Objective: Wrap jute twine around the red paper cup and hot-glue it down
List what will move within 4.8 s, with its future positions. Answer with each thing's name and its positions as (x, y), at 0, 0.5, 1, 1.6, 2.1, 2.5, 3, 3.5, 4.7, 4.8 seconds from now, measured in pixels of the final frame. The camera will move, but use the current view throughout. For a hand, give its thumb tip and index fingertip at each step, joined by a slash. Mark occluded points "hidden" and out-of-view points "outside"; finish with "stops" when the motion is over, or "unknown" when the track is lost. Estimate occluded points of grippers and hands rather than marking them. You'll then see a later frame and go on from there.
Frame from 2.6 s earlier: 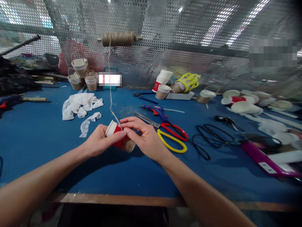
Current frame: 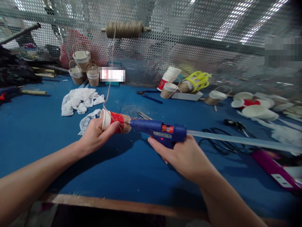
red paper cup partly wrapped in twine: (116, 122) (117, 123) (117, 123) (116, 122) (116, 122) (118, 124) (119, 126) stops
blue hot glue gun: (161, 131) (162, 131) (160, 133) (157, 136) (158, 136) (163, 132) (163, 130) (165, 129) stops
left hand: (117, 124)/(116, 133) (118, 122)/(113, 135) (118, 118)/(115, 129) (117, 117)/(116, 126) (117, 116)/(117, 127) (118, 121)/(115, 133) (119, 128)/(112, 140) (120, 130)/(113, 141) stops
right hand: (148, 139)/(163, 156) (154, 138)/(149, 140) unknown

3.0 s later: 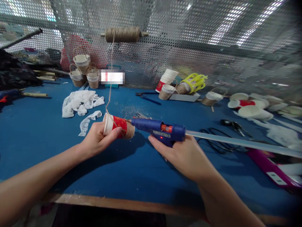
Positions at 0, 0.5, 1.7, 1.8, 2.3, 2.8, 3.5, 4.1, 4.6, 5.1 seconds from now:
red paper cup partly wrapped in twine: (119, 127) (119, 127) (121, 128) (120, 128) (118, 124) (119, 127) (124, 135) (126, 142) stops
blue hot glue gun: (160, 130) (163, 129) (163, 129) (163, 129) (168, 126) (166, 107) (164, 115) stops
jute twine strand: (109, 96) (110, 96) (111, 96) (111, 96) (109, 94) (109, 96) (113, 99) (144, 99) (142, 102) (137, 103)
left hand: (119, 129)/(112, 141) (119, 131)/(113, 142) (120, 134)/(115, 141) (119, 133)/(115, 141) (117, 127)/(111, 137) (118, 128)/(109, 137) (124, 138)/(114, 146) (130, 139)/(125, 148) (128, 145)/(120, 155) (125, 147)/(114, 158)
right hand: (155, 139)/(148, 143) (153, 137)/(164, 153) (153, 137)/(164, 152) (153, 137)/(165, 152) (154, 137)/(164, 147) (162, 109)/(164, 116) (109, 117)/(110, 122) (140, 114)/(139, 118) (138, 117)/(137, 122) (133, 122)/(134, 126)

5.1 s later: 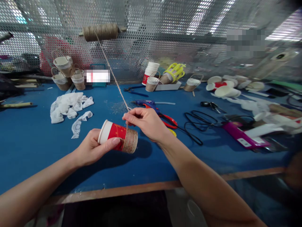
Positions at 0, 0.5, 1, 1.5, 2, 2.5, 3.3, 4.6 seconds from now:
red paper cup partly wrapped in twine: (119, 137) (118, 136) (120, 137) (116, 130) (114, 133) (118, 137) (119, 138) (119, 150)
jute twine strand: (123, 98) (119, 100) (118, 102) (117, 102) (114, 104) (114, 105) (116, 102) hidden
left hand: (118, 140)/(108, 151) (117, 142)/(114, 151) (120, 146)/(118, 151) (121, 138)/(121, 139) (121, 138)/(119, 137) (124, 145)/(119, 145) (124, 147)/(118, 148) (116, 157)/(117, 152)
right hand: (122, 116)/(124, 120) (120, 122)/(124, 124) (119, 123)/(121, 129) (119, 121)/(124, 125) (118, 124)/(120, 126) (116, 122)/(115, 121) (119, 123)/(119, 121) unknown

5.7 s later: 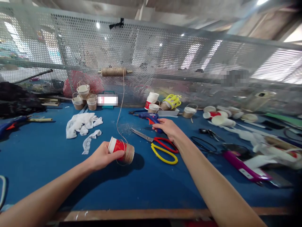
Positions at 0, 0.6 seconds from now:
blue hot glue gun: (150, 117) (151, 127)
right hand: (151, 125)/(151, 124) (147, 139)/(144, 140)

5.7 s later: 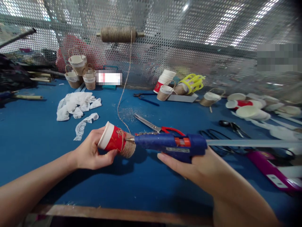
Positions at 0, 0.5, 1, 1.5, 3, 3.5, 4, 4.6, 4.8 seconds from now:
red paper cup partly wrapped in twine: (118, 140) (116, 137) (118, 142) (117, 139) hidden (122, 143) (127, 166) (128, 166) (126, 160)
blue hot glue gun: (174, 144) (168, 150) (173, 141) (167, 119) (162, 118) stops
left hand: (116, 149)/(115, 155) (116, 146)/(119, 148) (116, 152)/(113, 159) (116, 146)/(115, 152) unknown
right hand: (168, 149)/(156, 153) (176, 157)/(154, 160) (158, 149)/(162, 153) (158, 128)/(165, 137) (82, 180)/(92, 147) (137, 116)/(128, 128) (142, 119)/(136, 144) (140, 131)/(124, 132) (137, 142)/(130, 139)

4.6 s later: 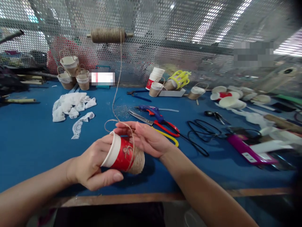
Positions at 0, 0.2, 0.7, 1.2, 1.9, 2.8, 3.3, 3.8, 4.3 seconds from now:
red paper cup partly wrapped in twine: (124, 154) (123, 150) (121, 144) (120, 144) (122, 145) (121, 146) (121, 147) (114, 132) (115, 132)
left hand: (124, 176)/(126, 176) (123, 163)/(117, 169) (121, 136)/(113, 154) (123, 134)/(118, 151) (118, 138)/(113, 156) (117, 143)/(113, 163) (115, 143)/(114, 162) (112, 122)/(118, 132) (115, 125)/(121, 135)
right hand: (134, 124)/(119, 126) (131, 133)/(125, 132) (128, 129)/(131, 128) (128, 126)/(132, 128) (125, 129)/(131, 132) (124, 130)/(130, 134) (123, 130)/(129, 136) (126, 124)/(125, 123) (120, 134)/(123, 120)

